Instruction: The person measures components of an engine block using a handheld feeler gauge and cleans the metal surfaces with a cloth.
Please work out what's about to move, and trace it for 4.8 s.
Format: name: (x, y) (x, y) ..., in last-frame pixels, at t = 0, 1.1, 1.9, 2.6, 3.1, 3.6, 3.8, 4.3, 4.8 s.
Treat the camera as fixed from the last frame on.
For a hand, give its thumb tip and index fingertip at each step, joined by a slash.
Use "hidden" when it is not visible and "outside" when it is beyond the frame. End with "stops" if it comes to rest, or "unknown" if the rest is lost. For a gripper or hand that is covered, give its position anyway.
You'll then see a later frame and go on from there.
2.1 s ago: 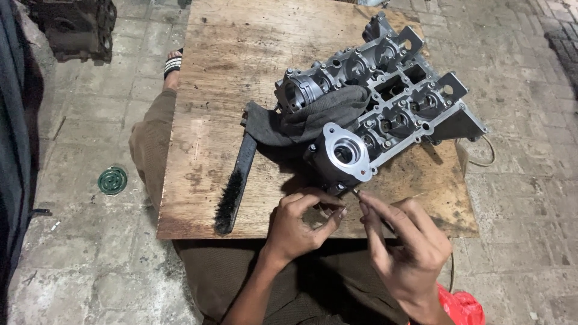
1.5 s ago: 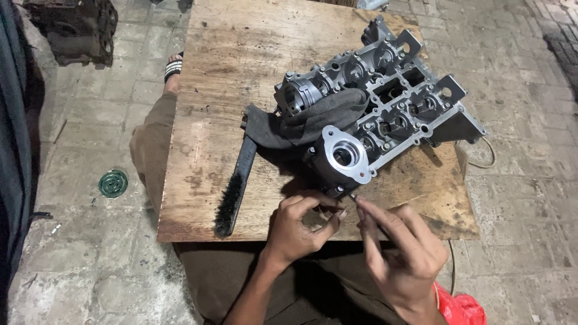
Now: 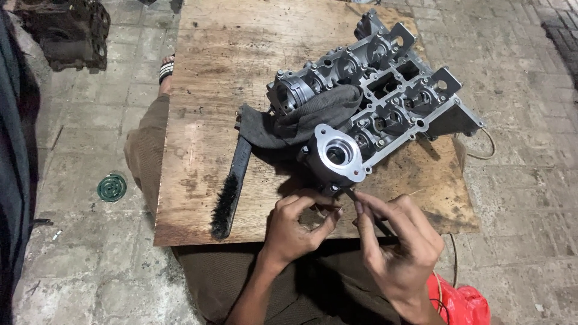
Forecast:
thin flat metal blade: (372, 215) (363, 224) (390, 195) (380, 186) (378, 188) (396, 168) (397, 166) (399, 165) (395, 162)
left hand: (339, 216)/(334, 205) (347, 235)/(342, 210) (321, 202)/(322, 212) (322, 201)/(321, 212) (323, 200)/(322, 212) stops
right hand: (358, 206)/(362, 194) (354, 222)/(357, 214) (382, 195)/(389, 191) (377, 184)/(382, 183) (370, 185)/(376, 185) (401, 172)/(396, 164) (401, 163)/(394, 157) (410, 163)/(394, 156) (410, 163)/(392, 152)

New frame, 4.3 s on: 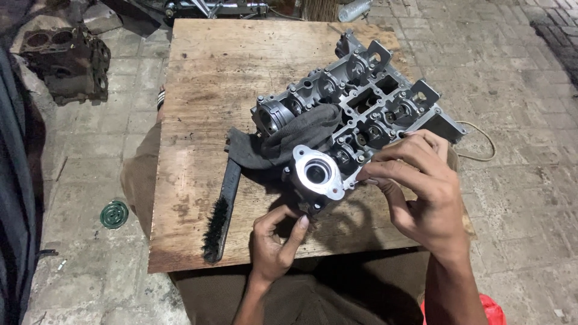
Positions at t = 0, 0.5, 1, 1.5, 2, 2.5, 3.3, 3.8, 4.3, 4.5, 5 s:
thin flat metal blade: (370, 181) (368, 179) (372, 180) (390, 175) (398, 155) (376, 161) (361, 179) stops
left hand: (305, 218)/(303, 230) (306, 217)/(304, 232) (308, 217)/(310, 227) (299, 216)/(299, 209) (379, 175)/(328, 105) (353, 176)/(314, 126) (347, 183)/(318, 131) (348, 182)/(319, 132) (347, 181)/(322, 134) (347, 184)/(330, 140) (348, 184)/(331, 142)
right hand: (381, 179)/(364, 174) (382, 178)/(364, 169) (380, 185)/(367, 173) (387, 178)/(389, 172) (391, 164)/(392, 146) (362, 167)/(357, 152) (362, 182)/(352, 172) (359, 180)/(348, 170) stops

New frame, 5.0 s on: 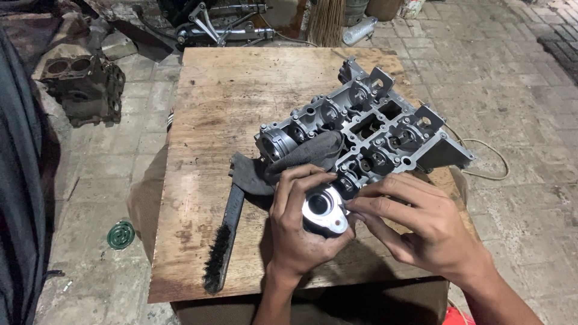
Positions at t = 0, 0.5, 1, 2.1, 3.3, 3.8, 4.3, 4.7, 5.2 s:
thin flat metal blade: (361, 214) (361, 214) (379, 190) (397, 181) (376, 194) (377, 193) (374, 193) (376, 196) (378, 196)
left hand: (348, 219)/(330, 177) (350, 219)/(318, 170) (352, 215)/(299, 163) (353, 218)/(307, 173) (358, 229)/(345, 189) stops
right hand: (358, 216)/(347, 207) (358, 214)/(347, 207) (367, 194)/(360, 184) (394, 191)/(401, 182) (373, 185)/(362, 185) (365, 189)/(360, 189) stops

